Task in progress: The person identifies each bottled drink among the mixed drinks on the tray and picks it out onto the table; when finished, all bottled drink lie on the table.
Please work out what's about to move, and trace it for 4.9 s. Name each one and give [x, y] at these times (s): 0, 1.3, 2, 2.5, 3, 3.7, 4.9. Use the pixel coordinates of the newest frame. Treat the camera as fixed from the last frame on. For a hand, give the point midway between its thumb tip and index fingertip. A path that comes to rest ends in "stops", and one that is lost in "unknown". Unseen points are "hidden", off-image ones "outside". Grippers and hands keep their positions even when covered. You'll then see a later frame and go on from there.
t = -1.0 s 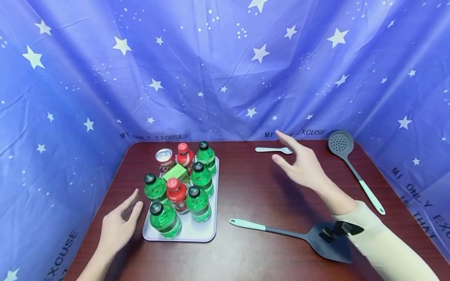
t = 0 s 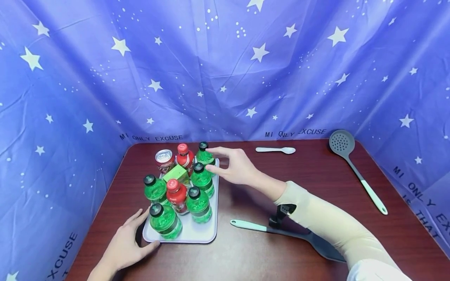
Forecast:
green soda bottle with black cap: [202, 179] [202, 178] [215, 174] [230, 161] [244, 153] [261, 147] [264, 151]
right hand: [209, 160] [199, 179] [212, 171] [228, 158] [245, 149] [263, 142] [268, 146]

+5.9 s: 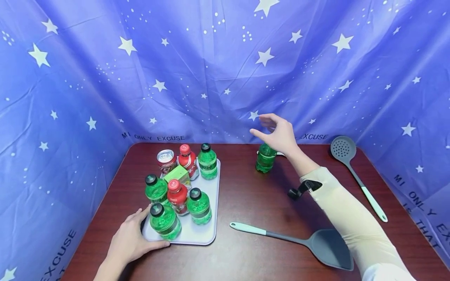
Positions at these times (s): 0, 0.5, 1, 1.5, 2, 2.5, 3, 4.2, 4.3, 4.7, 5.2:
green soda bottle with black cap: [207, 161] [207, 161] [207, 161] [207, 161] [208, 161] [209, 161] [214, 151] [277, 114] [283, 113] [297, 116] [305, 130]
right hand: [258, 123] [234, 124] [217, 136] [208, 148] [205, 157] [207, 158] [212, 145] [280, 102] [285, 101] [301, 105] [309, 120]

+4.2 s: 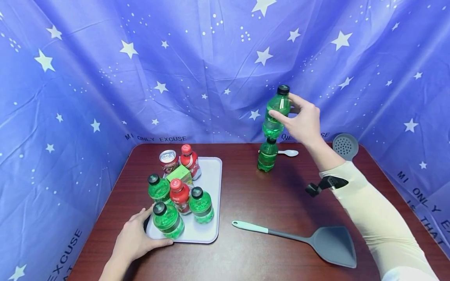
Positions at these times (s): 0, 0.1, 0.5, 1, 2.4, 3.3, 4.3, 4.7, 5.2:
green soda bottle with black cap: [276, 112] [282, 111] [296, 114] [304, 127] [297, 152] [294, 152] [297, 157] stops
right hand: [279, 101] [285, 100] [300, 103] [309, 118] [304, 146] [302, 147] [298, 126] [284, 117] [261, 124]

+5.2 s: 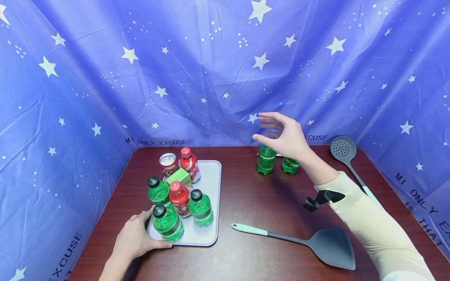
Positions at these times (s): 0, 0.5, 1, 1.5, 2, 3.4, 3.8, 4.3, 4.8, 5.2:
green soda bottle with black cap: [200, 208] [200, 208] [200, 208] [200, 208] [200, 208] [201, 207] [209, 194] [232, 177] [259, 166] [279, 162]
right hand: [259, 126] [238, 139] [217, 158] [204, 179] [198, 194] [196, 209] [206, 196] [229, 177] [259, 164] [282, 162]

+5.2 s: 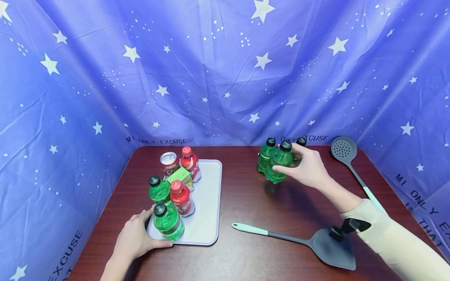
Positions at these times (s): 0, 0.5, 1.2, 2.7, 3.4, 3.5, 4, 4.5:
green soda bottle with black cap: [280, 162] [297, 163] [317, 158] stops
right hand: [283, 162] [299, 159] [322, 155] [326, 157] [326, 156] [326, 156] [330, 134] [311, 113]

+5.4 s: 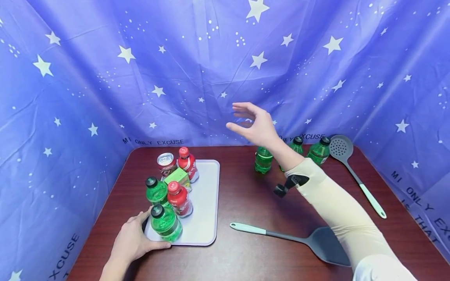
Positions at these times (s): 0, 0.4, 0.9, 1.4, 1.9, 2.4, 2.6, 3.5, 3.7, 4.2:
red drink bottle with red cap: [187, 163] [187, 163] [187, 163] [187, 163] [187, 163] [187, 163] [190, 161] [238, 146] [254, 148] [276, 149]
right hand: [233, 115] [212, 128] [196, 143] [191, 153] [187, 160] [188, 160] [189, 158] [240, 143] [256, 144] [280, 146]

